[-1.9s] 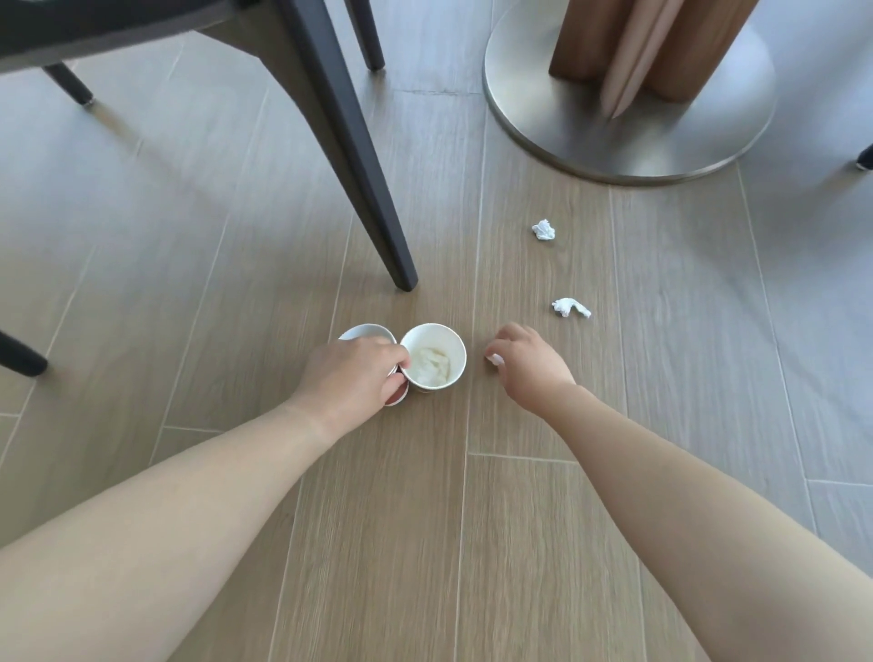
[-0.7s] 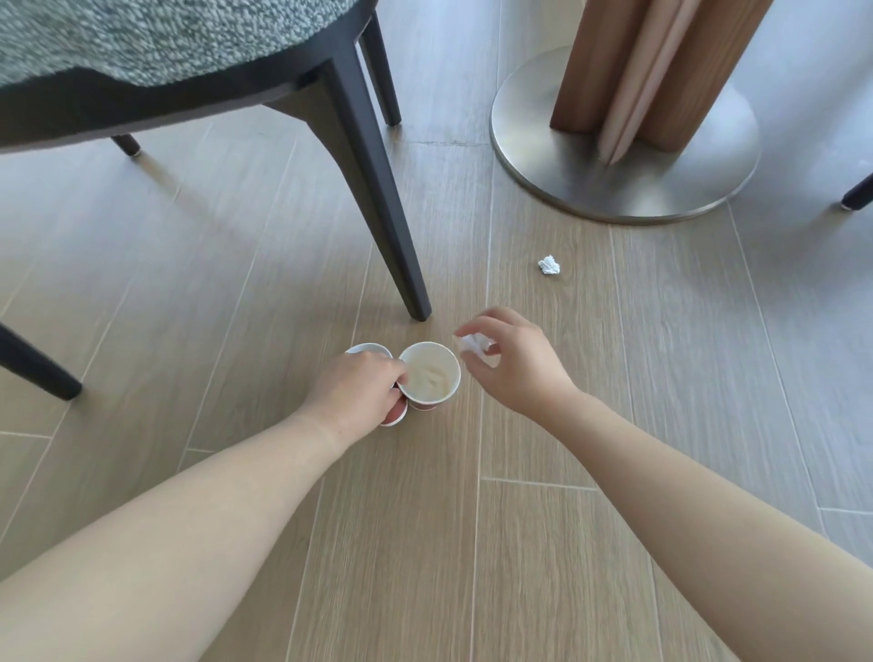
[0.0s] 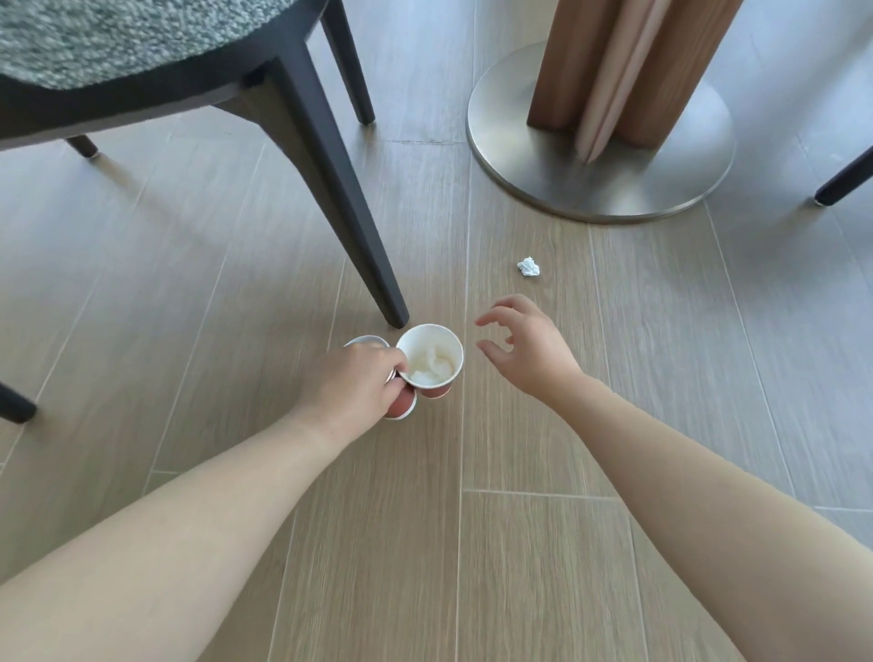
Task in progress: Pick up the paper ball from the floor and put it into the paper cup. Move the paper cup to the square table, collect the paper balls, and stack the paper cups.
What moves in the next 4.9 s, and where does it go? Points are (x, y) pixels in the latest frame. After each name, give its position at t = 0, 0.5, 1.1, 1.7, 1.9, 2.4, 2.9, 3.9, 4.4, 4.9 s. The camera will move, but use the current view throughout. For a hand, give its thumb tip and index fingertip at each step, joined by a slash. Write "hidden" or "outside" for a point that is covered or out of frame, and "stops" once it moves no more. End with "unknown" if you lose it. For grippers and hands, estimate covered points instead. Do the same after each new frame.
stack of red paper cups: (379, 375) (408, 348) (394, 361) (349, 393) (327, 404) (328, 424) hidden hidden hidden hidden
red paper cup with tissue inside: (430, 359) (460, 341) (459, 368) (403, 380) (382, 392) (380, 413) hidden hidden hidden hidden
round white paper ball: (528, 268) (528, 268) (517, 326) hidden hidden hidden hidden hidden hidden hidden
left hand: (403, 370)/(406, 364) (433, 349)/(434, 348) (437, 375)/(436, 368) (373, 391)/(380, 385) (350, 404)/(354, 399) (341, 421)/(353, 415) unknown
right hand: (480, 341)/(476, 324) (520, 310)/(517, 281) (529, 330)/(508, 323) (420, 379)/(400, 360) (399, 407)/(392, 381) (404, 425)/(402, 418) unknown

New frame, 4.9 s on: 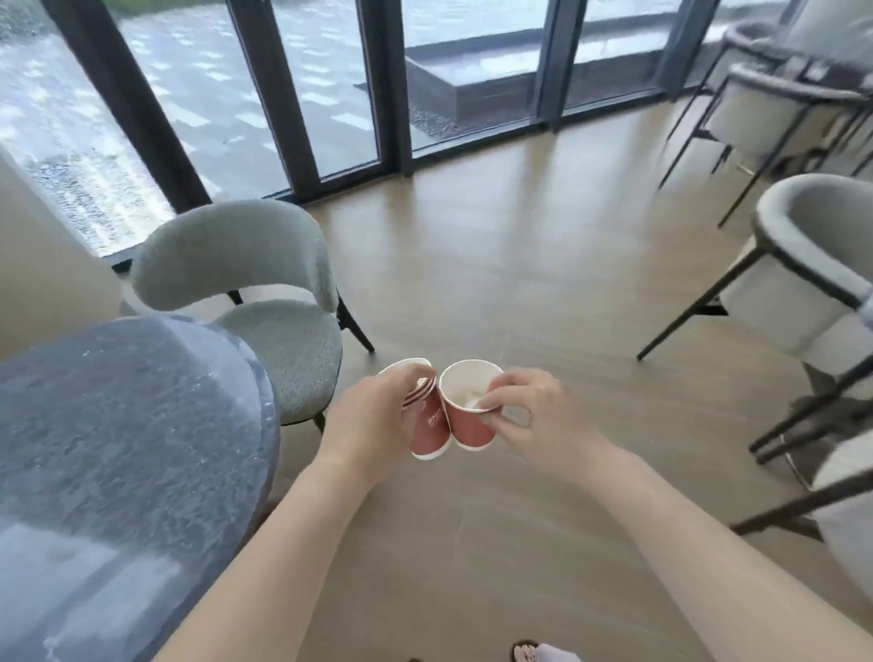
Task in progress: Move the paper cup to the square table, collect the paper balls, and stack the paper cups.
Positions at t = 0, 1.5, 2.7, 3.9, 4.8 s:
stack of red paper cups: (419, 410) outside outside outside outside
red paper cup with tissue inside: (471, 403) outside outside outside outside
left hand: (416, 401)/(432, 374) outside outside outside outside
right hand: (484, 417)/(476, 411) outside outside outside outside

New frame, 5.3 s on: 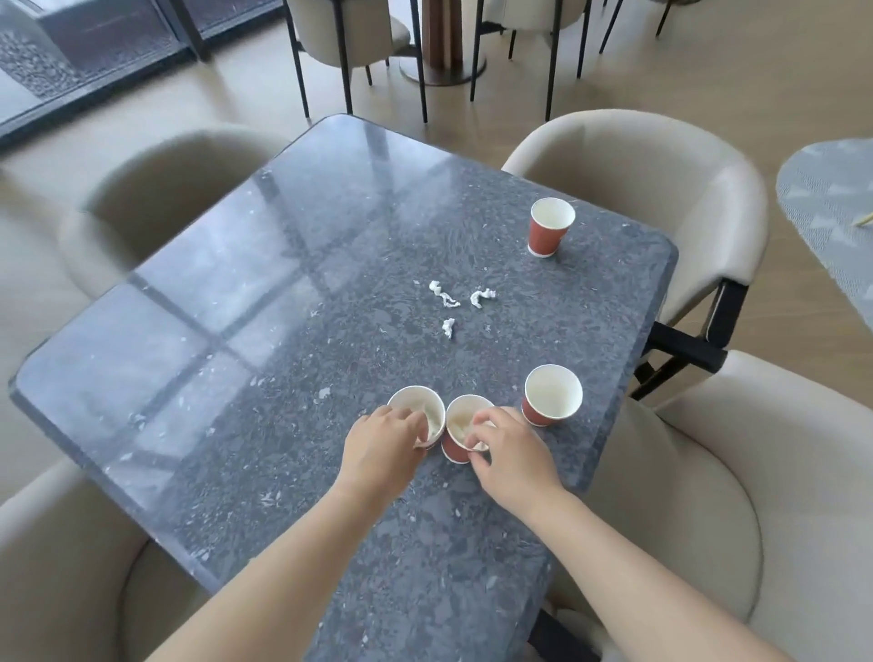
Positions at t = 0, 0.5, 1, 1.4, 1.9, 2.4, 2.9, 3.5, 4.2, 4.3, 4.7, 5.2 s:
small crumpled paper scrap: (447, 328) (447, 328) (447, 328) (447, 328) (447, 328) (447, 328) (436, 329) (420, 330) (437, 414) (443, 416) hidden hidden
long twisted paper scrap: (443, 293) (443, 293) (443, 293) (443, 293) (439, 293) (448, 317) (478, 313) (462, 331) (474, 422) hidden hidden hidden
curved crumpled paper scrap: (482, 296) (482, 296) (482, 296) (482, 296) (482, 296) (482, 296) (482, 296) (471, 330) (482, 426) hidden hidden hidden
left hand: (425, 440)/(423, 426) (397, 380)/(394, 363) (401, 356)/(398, 333) (406, 351)/(400, 320) (412, 342)/(406, 313) (409, 342)/(407, 319) (422, 318)/(428, 303) (424, 336)/(431, 323) (457, 413)/(456, 399) (465, 421)/(464, 399) (451, 452)/(457, 425) (450, 424)/(453, 417)
right hand: (473, 446)/(468, 442) (454, 404)/(454, 395) (448, 334)/(447, 326) (443, 335)/(437, 320) (437, 301)/(435, 279) (445, 316)/(435, 313) (468, 317)/(467, 295) (463, 334)/(453, 330) (481, 423)/(468, 395) (492, 425)/(475, 400) (524, 428)/(510, 409) (545, 412)/(528, 395)

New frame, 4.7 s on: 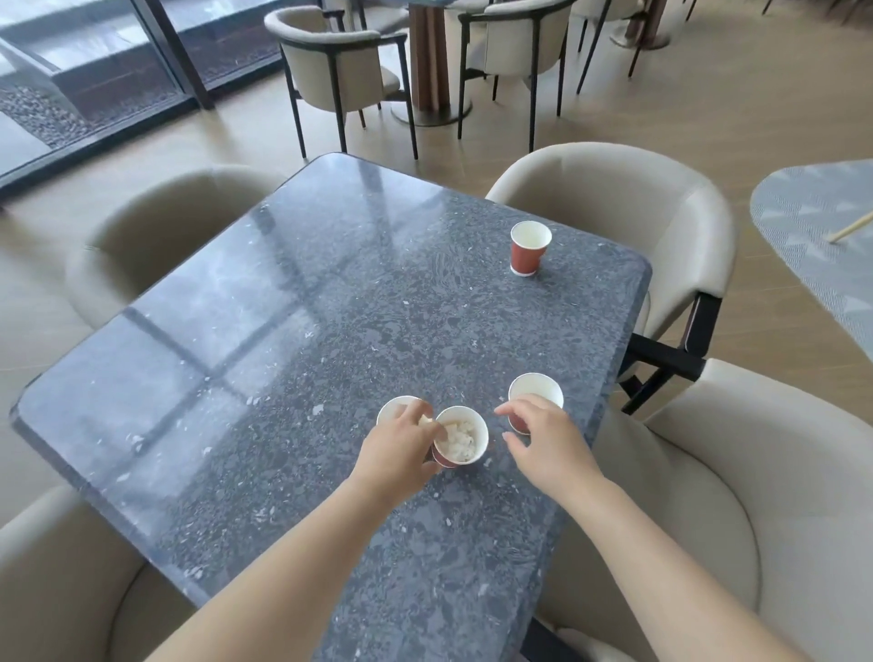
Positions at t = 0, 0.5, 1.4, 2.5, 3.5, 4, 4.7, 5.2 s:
stack of red paper cups: (401, 423) (399, 415) (415, 323) (420, 310) (364, 373) (345, 444) (392, 637) outside
red paper cup with tissue inside: (458, 437) (457, 424) (465, 330) (468, 308) (407, 355) (385, 411) (462, 615) outside
empty red paper cup: (533, 401) (532, 399) (509, 298) (517, 254) (461, 340) (444, 405) outside outside
empty red paper cup: (528, 247) (528, 247) (528, 247) (528, 247) (455, 363) (445, 420) outside outside
left hand: (439, 459)/(444, 433) (438, 433)/(441, 427) (447, 332)/(450, 325) (453, 312)/(454, 311) (395, 357)/(395, 353) (359, 412)/(365, 405) (434, 625)/(442, 610) outside
right hand: (507, 432)/(493, 414) (528, 418)/(511, 403) (517, 316)/(508, 316) (524, 268)/(518, 270) (468, 355)/(465, 357) (451, 422)/(434, 409) outside outside

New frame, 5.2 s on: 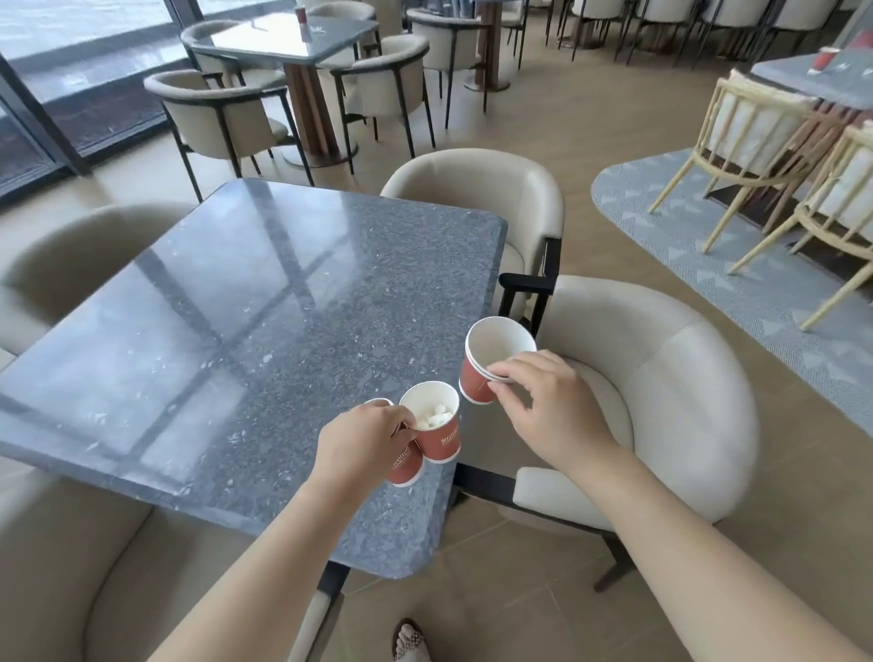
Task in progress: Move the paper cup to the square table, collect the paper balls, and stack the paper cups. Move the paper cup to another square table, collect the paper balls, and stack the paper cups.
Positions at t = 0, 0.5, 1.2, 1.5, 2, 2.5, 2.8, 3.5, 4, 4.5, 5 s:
stack of red paper cups: (394, 445) (286, 480) (311, 449) (325, 457) (323, 453) (386, 394) (531, 384) outside outside outside outside
red paper cup with tissue inside: (432, 420) (323, 438) (354, 417) (364, 424) (373, 446) (439, 381) (586, 373) outside outside outside outside
empty red paper cup: (496, 354) (386, 450) (372, 445) (372, 445) (371, 451) (435, 385) (597, 379) outside outside outside outside
empty red paper cup: (484, 374) (388, 469) (376, 457) (376, 457) (374, 465) (431, 405) (583, 400) outside outside outside outside
left hand: (415, 421)/(415, 420) (307, 457)/(310, 457) (339, 432)/(343, 431) (336, 444)/(332, 408) (318, 450)/(320, 414) (387, 389)/(400, 372) (533, 374)/(554, 366) outside outside outside outside
right hand: (500, 384)/(492, 379) (401, 471)/(393, 468) (392, 431)/(381, 387) (381, 433)/(379, 429) (387, 471)/(380, 458) (439, 394)/(440, 390) (587, 388)/(582, 387) outside outside outside outside

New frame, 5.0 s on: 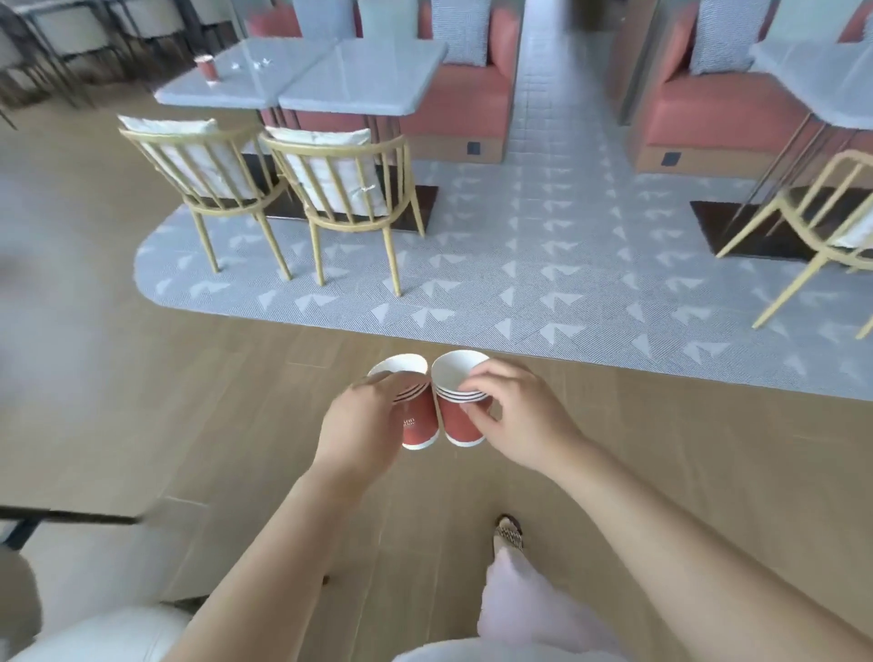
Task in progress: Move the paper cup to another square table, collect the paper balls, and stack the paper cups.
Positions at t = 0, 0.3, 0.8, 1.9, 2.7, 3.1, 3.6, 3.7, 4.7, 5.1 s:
stack of red paper cups: (409, 401) (358, 310) (293, 210) (167, 112) (70, 110) (4, 98) outside outside (63, 33) (109, 27)
red paper cup with tissue inside: (461, 384) (396, 288) (322, 191) (189, 93) (88, 95) (22, 81) (15, 66) (19, 60) (77, 34) (120, 29)
empty red paper cup: (462, 396) (392, 282) (317, 173) (177, 74) (76, 74) (4, 60) outside (2, 43) (60, 24) (106, 21)
empty red paper cup: (462, 418) (397, 304) (323, 192) (183, 88) (85, 87) (13, 73) (6, 59) (9, 54) (63, 34) (108, 31)
left hand: (393, 406)/(425, 375) (344, 309)/(359, 283) (286, 211)/(296, 196) (162, 112)/(165, 103) (66, 114)/(66, 105) outside/(3, 92) outside outside/(3, 65) (60, 37)/(67, 33) (105, 29)/(112, 27)
right hand: (467, 404)/(462, 392) (401, 296)/(396, 290) (328, 197)/(323, 193) (196, 98)/(191, 92) (96, 99)/(90, 96) (32, 84)/(28, 82) (20, 69)/(18, 67) (24, 63)/(22, 61) (73, 39)/(76, 37) (116, 35)/(118, 31)

